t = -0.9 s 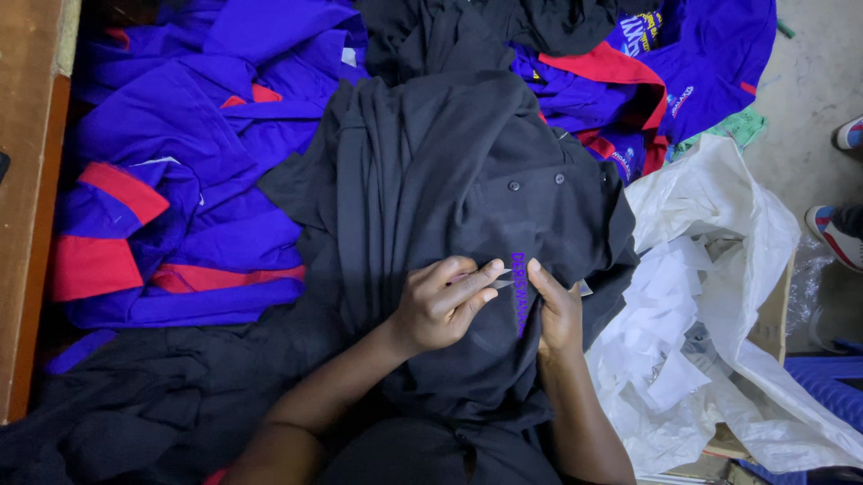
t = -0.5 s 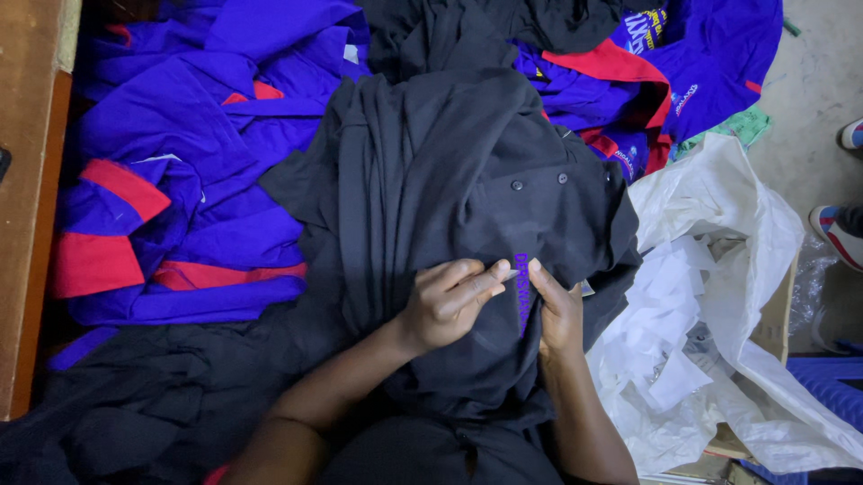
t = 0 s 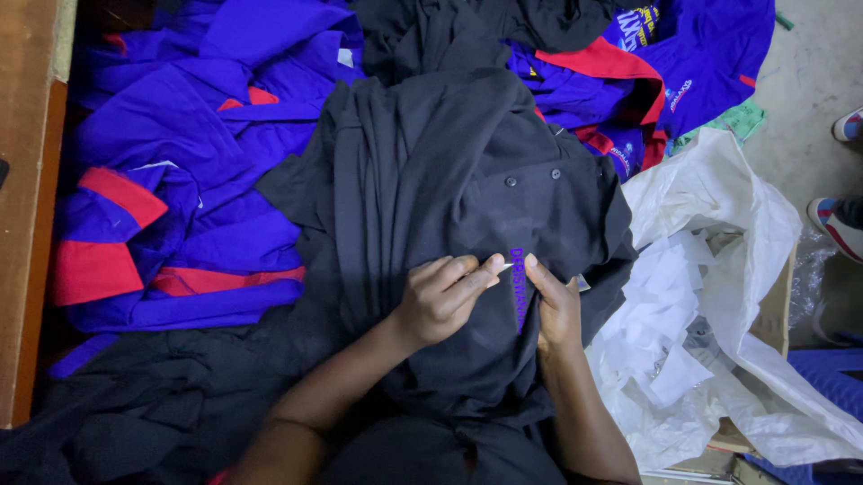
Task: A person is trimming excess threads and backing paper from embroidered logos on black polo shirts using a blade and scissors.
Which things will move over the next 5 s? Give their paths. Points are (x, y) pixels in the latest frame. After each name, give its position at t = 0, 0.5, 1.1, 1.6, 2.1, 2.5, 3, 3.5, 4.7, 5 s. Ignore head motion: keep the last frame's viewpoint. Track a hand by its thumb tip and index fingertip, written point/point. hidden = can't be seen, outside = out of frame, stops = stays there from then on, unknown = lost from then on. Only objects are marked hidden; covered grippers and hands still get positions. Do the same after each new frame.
small metal thread snips: (492, 272) (490, 287) (491, 287) (492, 287) (492, 282) (491, 281) (493, 286) (495, 289) stops
left hand: (493, 282)/(504, 270) (494, 306)/(499, 283) (492, 305)/(500, 284) (496, 305)/(502, 283) (491, 296)/(501, 280) (493, 296)/(500, 276) (496, 304)/(500, 279) (501, 307)/(505, 284) stops

